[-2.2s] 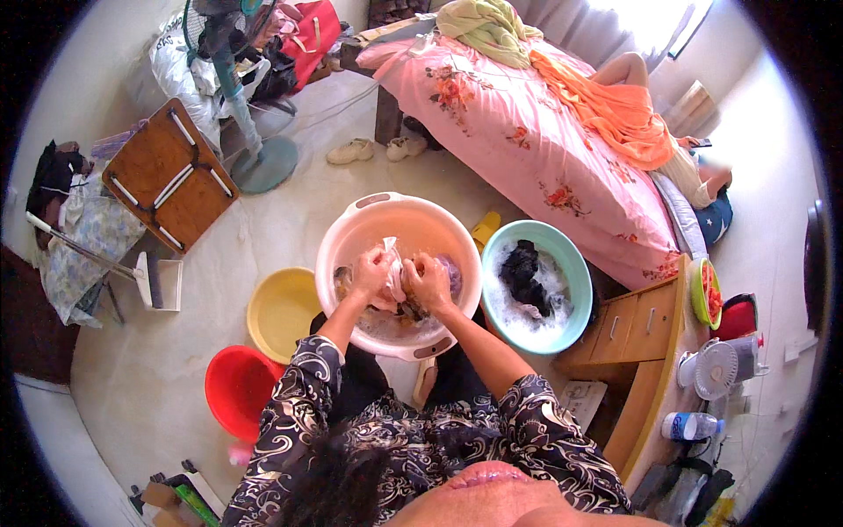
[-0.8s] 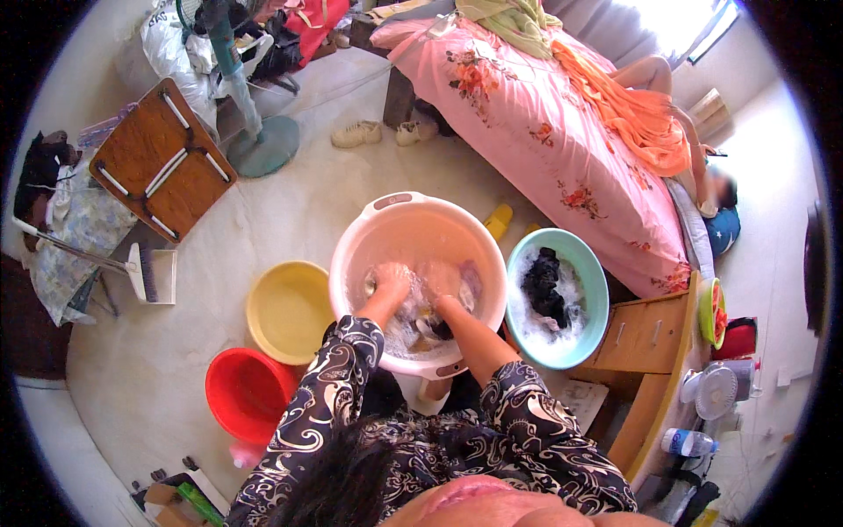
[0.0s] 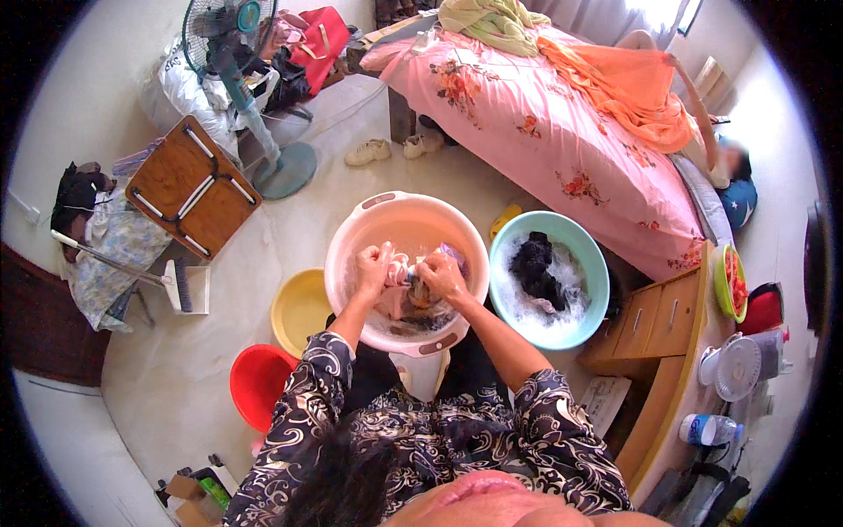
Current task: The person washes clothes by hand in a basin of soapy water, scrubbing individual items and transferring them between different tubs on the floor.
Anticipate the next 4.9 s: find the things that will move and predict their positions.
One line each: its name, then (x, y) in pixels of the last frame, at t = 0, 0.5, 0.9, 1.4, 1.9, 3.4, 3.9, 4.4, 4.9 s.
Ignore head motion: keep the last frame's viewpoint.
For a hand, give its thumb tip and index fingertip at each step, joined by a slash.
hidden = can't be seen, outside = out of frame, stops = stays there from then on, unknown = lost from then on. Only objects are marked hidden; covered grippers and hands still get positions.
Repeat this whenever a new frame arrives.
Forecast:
left hand: (389, 247)/(385, 260) (409, 284)/(388, 262) (396, 266)/(385, 266) (408, 269)/(400, 271) (391, 252)/(387, 258) (406, 257)/(403, 254) (384, 240)/(386, 250) (406, 288)/(391, 271) (402, 276)/(393, 267)
right hand: (418, 263)/(424, 268) (417, 281)/(421, 254) (413, 263)/(417, 252) (415, 259)/(422, 262) (412, 275)/(417, 276) (412, 254)/(415, 246) (401, 261)/(408, 253) (415, 271)/(416, 244) (406, 265)/(407, 250)

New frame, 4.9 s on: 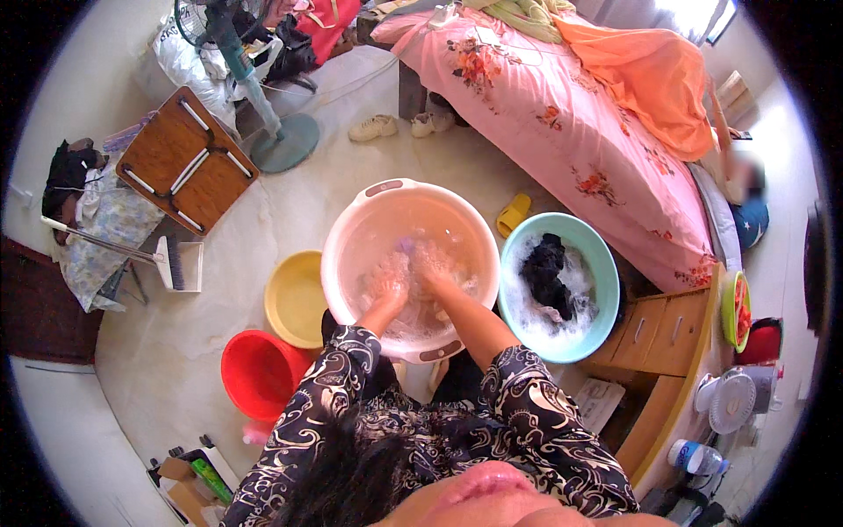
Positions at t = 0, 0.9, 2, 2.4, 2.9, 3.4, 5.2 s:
left hand: (409, 266)/(400, 255) (405, 247)/(399, 248) (407, 269)/(402, 253) (409, 247)/(404, 245) (398, 231)/(395, 244) (405, 277)/(392, 249) (384, 243)/(377, 250)
right hand: (415, 257)/(417, 240) (415, 241)/(418, 241) (417, 256)/(423, 240) (420, 247)/(424, 243) (430, 244)/(431, 245) (439, 264)/(447, 246) (446, 260)/(449, 253)

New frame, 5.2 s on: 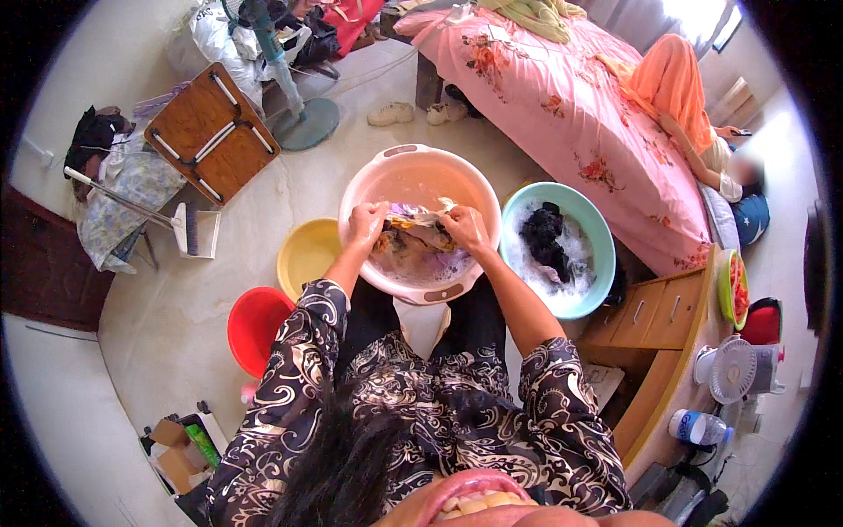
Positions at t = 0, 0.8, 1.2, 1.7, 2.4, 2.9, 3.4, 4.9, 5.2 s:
left hand: (386, 206)/(379, 213) (417, 220)/(408, 207) (405, 215)/(399, 214) (403, 214)/(392, 211) (398, 230)/(389, 207) (405, 238)/(401, 220) (404, 225)/(397, 221) (414, 245)/(413, 221) (410, 233)/(407, 221)
right hand: (443, 219)/(446, 215) (429, 225)/(433, 206) (422, 214)/(426, 216) (424, 206)/(423, 208) (435, 215)/(444, 199) (413, 227)/(421, 209) (414, 209)/(422, 211) (424, 238)/(428, 213) (417, 226)/(425, 215)

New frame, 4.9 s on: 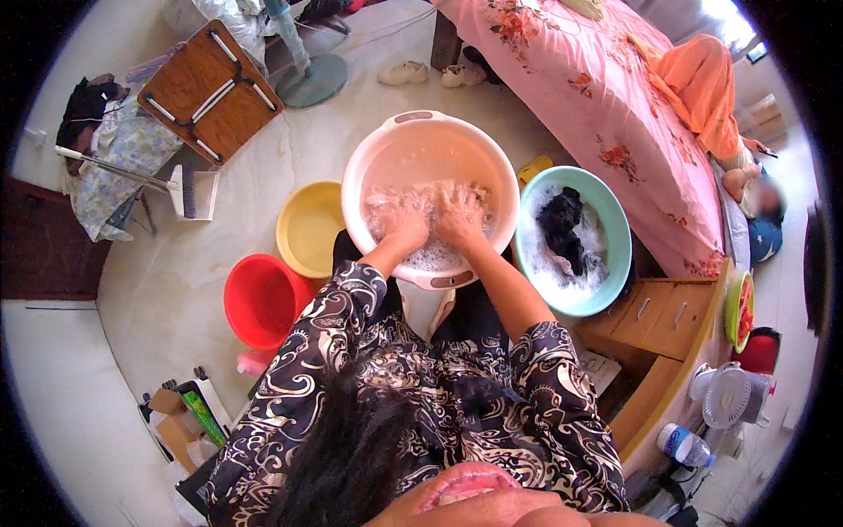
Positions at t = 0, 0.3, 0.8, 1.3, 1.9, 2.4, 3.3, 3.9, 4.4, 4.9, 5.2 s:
bunch of wet light-colored patterned clothes: (429, 213) (428, 213) (425, 209) (444, 196) (430, 199) (431, 198) (433, 203) (448, 209) (453, 189) (434, 193) (429, 190)
left hand: (425, 218)/(425, 192) (420, 204)/(418, 191) (411, 197)/(408, 190) (433, 211)/(424, 173) (390, 150)/(383, 153) (429, 207)/(423, 173) (423, 194)/(417, 185) (456, 214)/(455, 185) (432, 171)/(440, 152) (431, 226)/(442, 184) (434, 230)/(436, 195)
right hand: (436, 212)/(442, 185) (429, 198)/(438, 186) (437, 183)/(442, 179) (480, 163)/(471, 162) (486, 177)/(489, 165) (439, 207)/(445, 181) (456, 210)/(451, 184) (471, 167)/(466, 165) (504, 152)/(498, 145) (448, 208)/(446, 188) (444, 212)/(446, 195)

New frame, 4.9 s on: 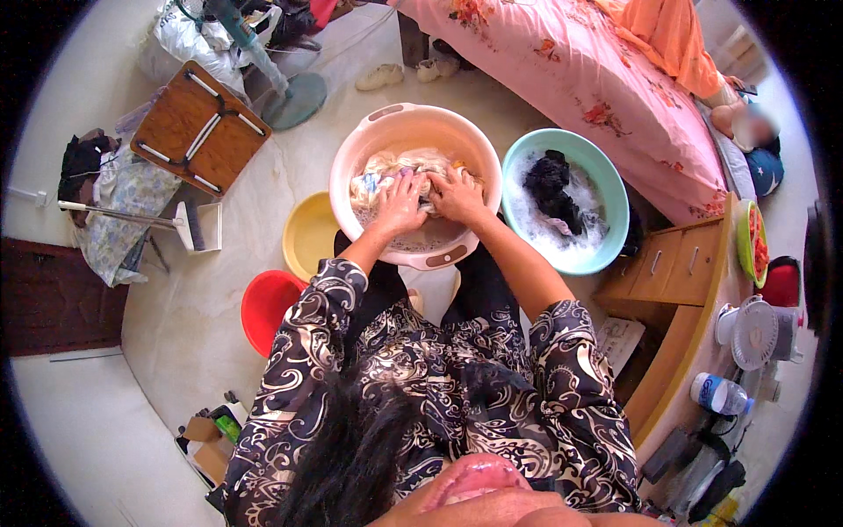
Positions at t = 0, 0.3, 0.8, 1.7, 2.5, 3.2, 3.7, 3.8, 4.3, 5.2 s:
bunch of wet light-colored patterned clothes: (416, 182) (414, 181) (413, 184) (406, 145) (412, 182) (412, 160) (417, 172) (424, 172) (414, 171) (404, 152)
left hand: (420, 214)/(422, 172) (425, 218)/(421, 185) (396, 164)/(404, 168) (341, 93)/(345, 93) (416, 198)/(408, 190) (361, 97)/(369, 110) (378, 149)/(366, 130) (408, 145)/(394, 118) (402, 118)/(408, 116) (371, 106)/(364, 111)
right hand: (432, 193)/(429, 175) (432, 200)/(432, 184) (427, 185)/(431, 177) (422, 82)/(431, 81) (430, 195)/(429, 180) (444, 135)/(455, 135) (448, 119)/(451, 120) (445, 118)/(447, 122) (429, 169)/(428, 159) (458, 65)/(451, 59)

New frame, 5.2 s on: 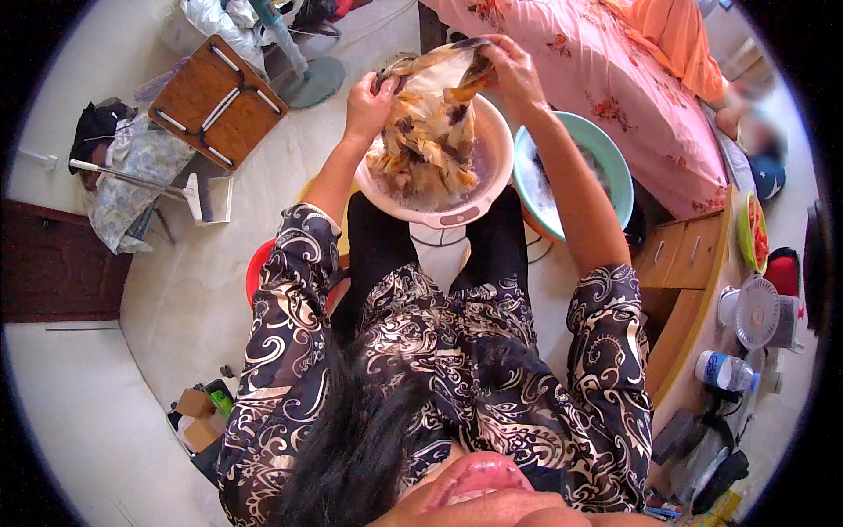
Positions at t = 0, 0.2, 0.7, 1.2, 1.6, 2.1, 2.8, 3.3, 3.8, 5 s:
bunch of wet light-colored patterned clothes: (425, 129) (437, 149) (426, 150) (428, 157) (428, 152) (428, 148) (428, 144) (427, 142) (426, 144) (427, 149)
teal basin of soapy dark clothes: (573, 177) (573, 177) (573, 177) (573, 177) (569, 173) (568, 169) (577, 156) (584, 149) (588, 147) (591, 151)
orange stool with metal legs: (536, 224) (536, 224) (536, 224) (536, 224) (536, 224) (540, 215) (547, 198) (554, 188) stops
left hand: (395, 83)/(387, 89) (417, 105)/(414, 110) (424, 140)/(421, 137) (415, 157)/(411, 153) (420, 155)/(416, 153) (419, 155)/(419, 154) (423, 154)/(421, 152) stops
right hand: (484, 48)/(476, 43) (465, 123)/(465, 102) (442, 148)/(440, 143) (590, 164)/(589, 156) (601, 223)/(604, 231) (583, 218)/(580, 216) (596, 204)/(593, 204) (606, 196)/(603, 197) (613, 191)/(607, 193) (473, 171)/(456, 164)

